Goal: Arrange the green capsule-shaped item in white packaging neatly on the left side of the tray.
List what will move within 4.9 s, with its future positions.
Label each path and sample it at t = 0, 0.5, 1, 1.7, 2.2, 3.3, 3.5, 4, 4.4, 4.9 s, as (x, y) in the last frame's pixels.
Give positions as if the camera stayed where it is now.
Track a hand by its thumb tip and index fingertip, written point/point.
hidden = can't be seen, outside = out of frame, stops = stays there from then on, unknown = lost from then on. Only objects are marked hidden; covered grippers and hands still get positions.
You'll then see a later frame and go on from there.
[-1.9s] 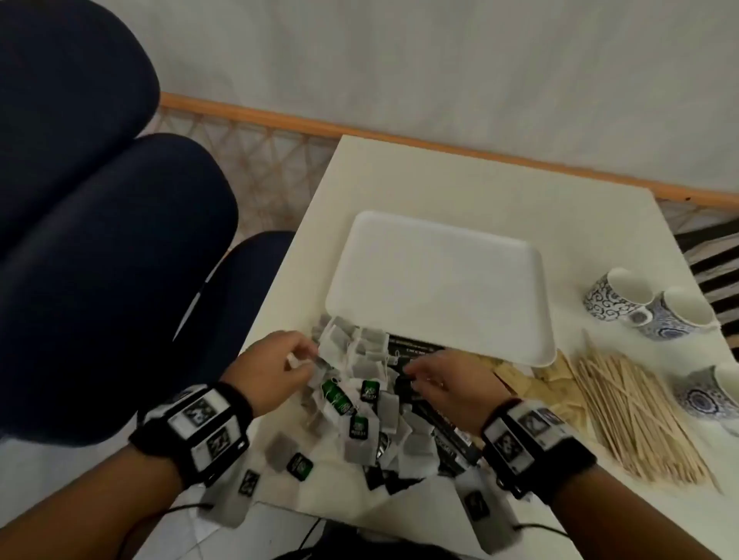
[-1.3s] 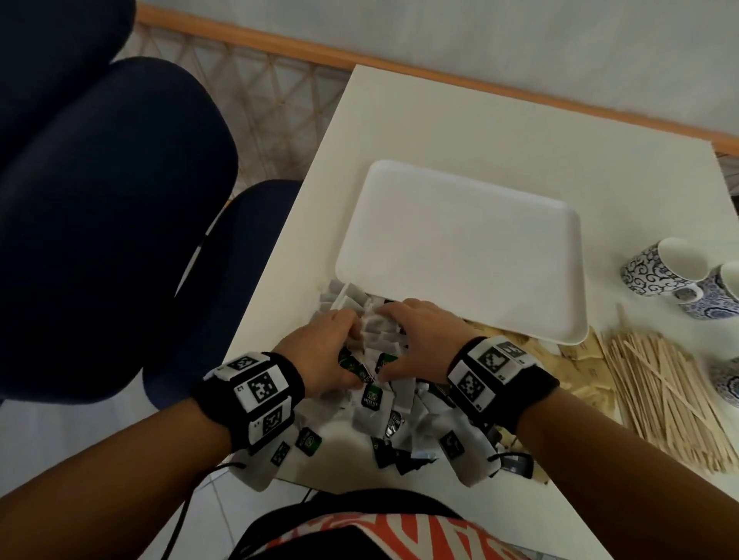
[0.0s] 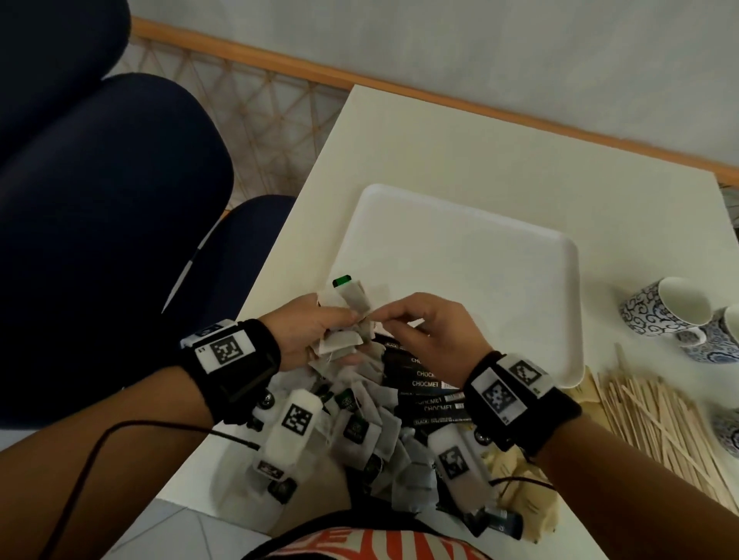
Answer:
bunch of white tea bags with green tags: (344, 318) (354, 303) (362, 281) (365, 226) (364, 225) (367, 229) (364, 230) (372, 225) (375, 225) (357, 227)
white tea bag with green tag: hidden (366, 288) (403, 226) (384, 193) (382, 179) stops
white tea bag with green tag: hidden hidden hidden hidden hidden (392, 214) (400, 197) (406, 187) stops
white tea bag with green tag: hidden hidden hidden hidden hidden hidden hidden (381, 221) (384, 220) (389, 207)
left hand: (360, 317)/(370, 316) (369, 317)/(374, 298) (373, 283)/(376, 278) (367, 223)/(368, 224) (377, 217)/(374, 220) (377, 229)/(381, 223) (366, 232)/(377, 225) (379, 227)/(382, 207) (381, 224)/(382, 203) (372, 225)/(373, 211)
right hand: (387, 322)/(372, 316) (383, 282)/(388, 280) (416, 223)/(411, 219) (391, 177)/(386, 177) (385, 168)/(382, 172) (405, 206)/(393, 194) (417, 186)/(405, 175) (421, 165)/(408, 161) (390, 186)/(387, 186) (397, 199)/(393, 195)

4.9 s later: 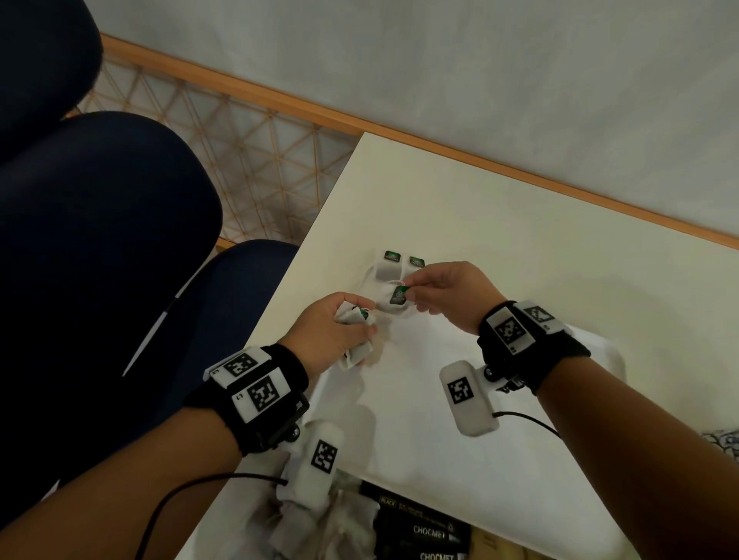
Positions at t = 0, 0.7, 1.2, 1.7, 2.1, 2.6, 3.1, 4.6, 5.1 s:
bunch of white tea bags with green tags: (354, 331) (359, 322) (368, 330) (371, 338) (372, 343) (372, 343) (359, 331) (362, 332) (362, 337)
white tea bag with green tag: (396, 299) (385, 269) stops
white tea bag with green tag: hidden hidden (379, 298) (387, 313) (393, 315) (386, 317) (415, 295) (421, 271) (421, 271)
white tea bag with green tag: hidden hidden hidden hidden hidden hidden hidden (391, 330) (384, 314)
left hand: (374, 329)/(376, 310) (356, 323)/(372, 308) (379, 318)/(384, 303) (391, 316)/(395, 308) (395, 304)/(396, 302) (390, 319)/(393, 305) (354, 336)/(373, 304) (396, 322)/(387, 297) (389, 316)/(384, 318)
right hand: (407, 293)/(402, 290) (402, 249)/(397, 240) (385, 297)/(391, 294) (395, 319)/(391, 294) (395, 326)/(388, 300) (395, 323)/(386, 308) (433, 284)/(408, 276) (403, 308)/(391, 290) (388, 304)/(381, 289)

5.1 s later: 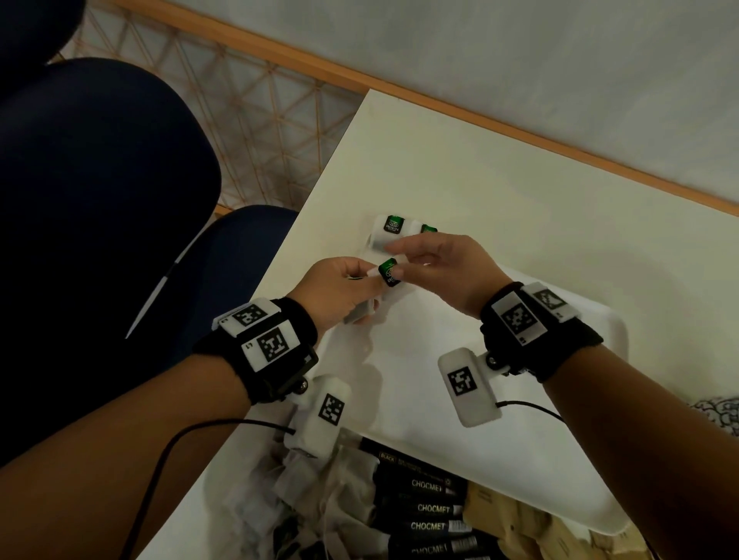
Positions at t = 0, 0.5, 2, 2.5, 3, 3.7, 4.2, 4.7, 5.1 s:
bunch of white tea bags with green tags: (365, 299) (341, 276) hidden hidden hidden hidden hidden hidden hidden
white tea bag with green tag: (388, 276) (382, 256) (386, 235) (386, 235) (386, 235) (386, 235) (386, 235) hidden hidden
white tea bag with green tag: hidden hidden (402, 280) (424, 251) (428, 242) stops
white tea bag with green tag: hidden hidden (348, 271) (366, 271) (375, 264) (386, 274) (372, 278) (385, 248) (383, 248)
left hand: (393, 278)/(387, 281) (347, 279)/(357, 253) (361, 276)/(363, 250) (370, 279)/(373, 254) (379, 271)/(388, 259) (376, 267)/(367, 242) (386, 271)/(383, 273) (347, 260)/(349, 262) (353, 281)/(351, 290)
right hand: (392, 266)/(386, 250) (405, 243)/(390, 237) (409, 268)/(405, 261) (437, 237)/(435, 235) (379, 285)/(378, 254) (376, 291)/(373, 262) (383, 266)/(377, 262) (398, 236)/(395, 234) (397, 257)/(392, 246)

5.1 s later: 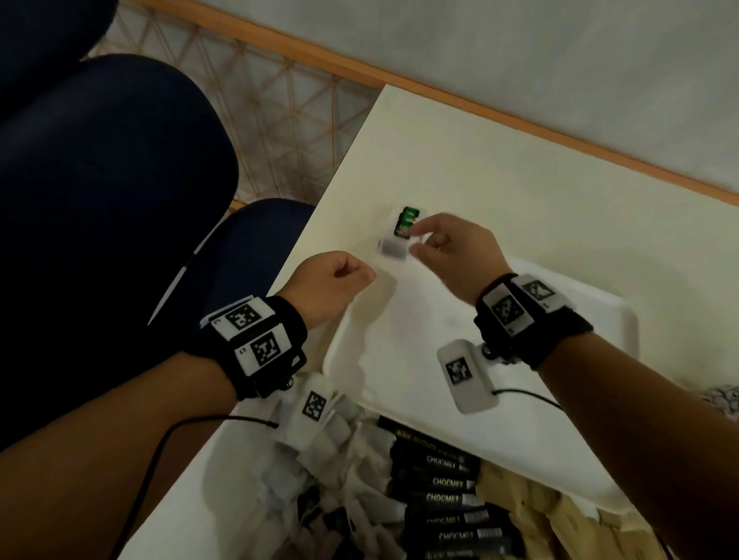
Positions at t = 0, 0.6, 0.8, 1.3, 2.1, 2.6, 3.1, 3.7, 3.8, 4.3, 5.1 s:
bunch of white tea bags with green tags: hidden (336, 530) (336, 530) (331, 521) (369, 500) (360, 475) (401, 402) (386, 316) (378, 307) (358, 279) (384, 271)
white tea bag with green tag: hidden hidden hidden hidden hidden hidden outside (395, 352) (399, 330) (442, 270) (439, 234)
left hand: (372, 267)/(370, 276) (331, 450)/(324, 394) (330, 465)/(320, 402) outside outside (357, 424)/(378, 424) (403, 434)/(415, 391) (408, 340)/(416, 317) (405, 319)/(412, 303) (373, 272)/(381, 265) (396, 277)/(403, 266)
right hand: (414, 245)/(410, 234) (352, 512)/(365, 434) outside/(351, 454) (331, 545)/(346, 492) (360, 510)/(379, 496) (356, 498)/(370, 485) (408, 384)/(416, 394) (410, 318)/(418, 306) (414, 306)/(415, 283) (444, 264)/(438, 260) (446, 227)/(439, 221)

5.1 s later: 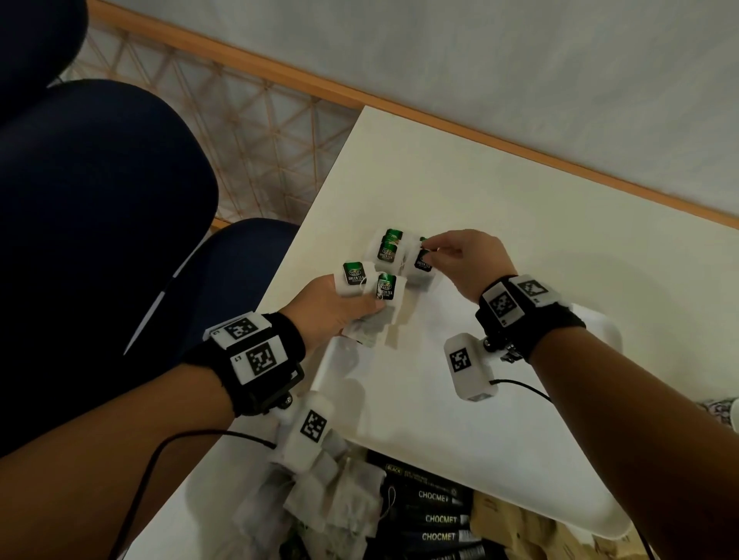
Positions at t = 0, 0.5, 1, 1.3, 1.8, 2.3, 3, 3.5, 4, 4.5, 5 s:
bunch of white tea bags with green tags: (368, 299) (354, 302) (336, 306) (348, 309) (375, 323) (378, 348) (356, 301) (363, 301) (348, 300) (360, 307) (350, 293)
white tea bag with green tag: (387, 290) (381, 289) (376, 264) stops
white tea bag with green tag: (353, 278) (342, 282) (324, 286) (338, 287) (373, 297) (386, 312) (417, 284) (415, 280) (417, 274) (419, 268) (422, 262)
white tea bag with green tag: hidden hidden hidden hidden hidden hidden hidden hidden (397, 279) (380, 306) (411, 295)
left hand: (381, 304)/(387, 292) (376, 308)/(380, 296) (345, 312)/(356, 302) (358, 317)/(369, 303) (391, 328)/(395, 321) (394, 346)/(397, 337) (352, 300)/(365, 276) (367, 299)/(372, 276) (357, 285)/(371, 288) (380, 299)/(380, 300) (356, 297)/(370, 287)
right hand: (429, 251)/(423, 244) (386, 281)/(387, 279) (386, 248)/(383, 245) (415, 258)/(402, 254) (390, 276)/(382, 277) (385, 312)/(379, 292) (423, 274)/(420, 264) (410, 255)/(413, 247) (407, 278)/(410, 273) (391, 287)/(390, 279) (422, 290)/(412, 288)

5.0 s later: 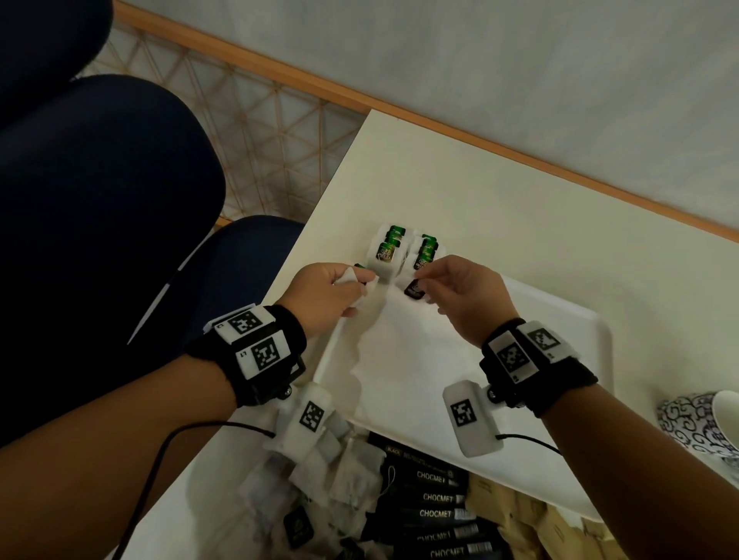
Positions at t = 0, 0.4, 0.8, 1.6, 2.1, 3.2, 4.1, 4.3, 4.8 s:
bunch of white tea bags with green tags: (356, 283) (375, 297) (355, 287) (374, 292) hidden hidden hidden hidden hidden
white tea bag with green tag: hidden hidden hidden (379, 284) (391, 265) (383, 265) stops
white tea bag with green tag: hidden hidden hidden hidden (348, 290) (379, 281) (413, 284) stops
left hand: (361, 286)/(374, 278) (367, 304)/(397, 293) (348, 294)/(373, 275) (367, 299)/(383, 263) (353, 287)/(359, 262) (377, 284)/(386, 267) (366, 286)/(375, 272) (365, 290)/(374, 275) (349, 319)/(361, 306)
right hand: (424, 282)/(415, 278) (409, 289)/(396, 279) (414, 286)/(403, 274) (426, 251)/(423, 241) (398, 264)/(396, 260) (382, 289)/(378, 280) (426, 269)/(429, 258) (411, 302)/(401, 298) (402, 353)/(385, 351)

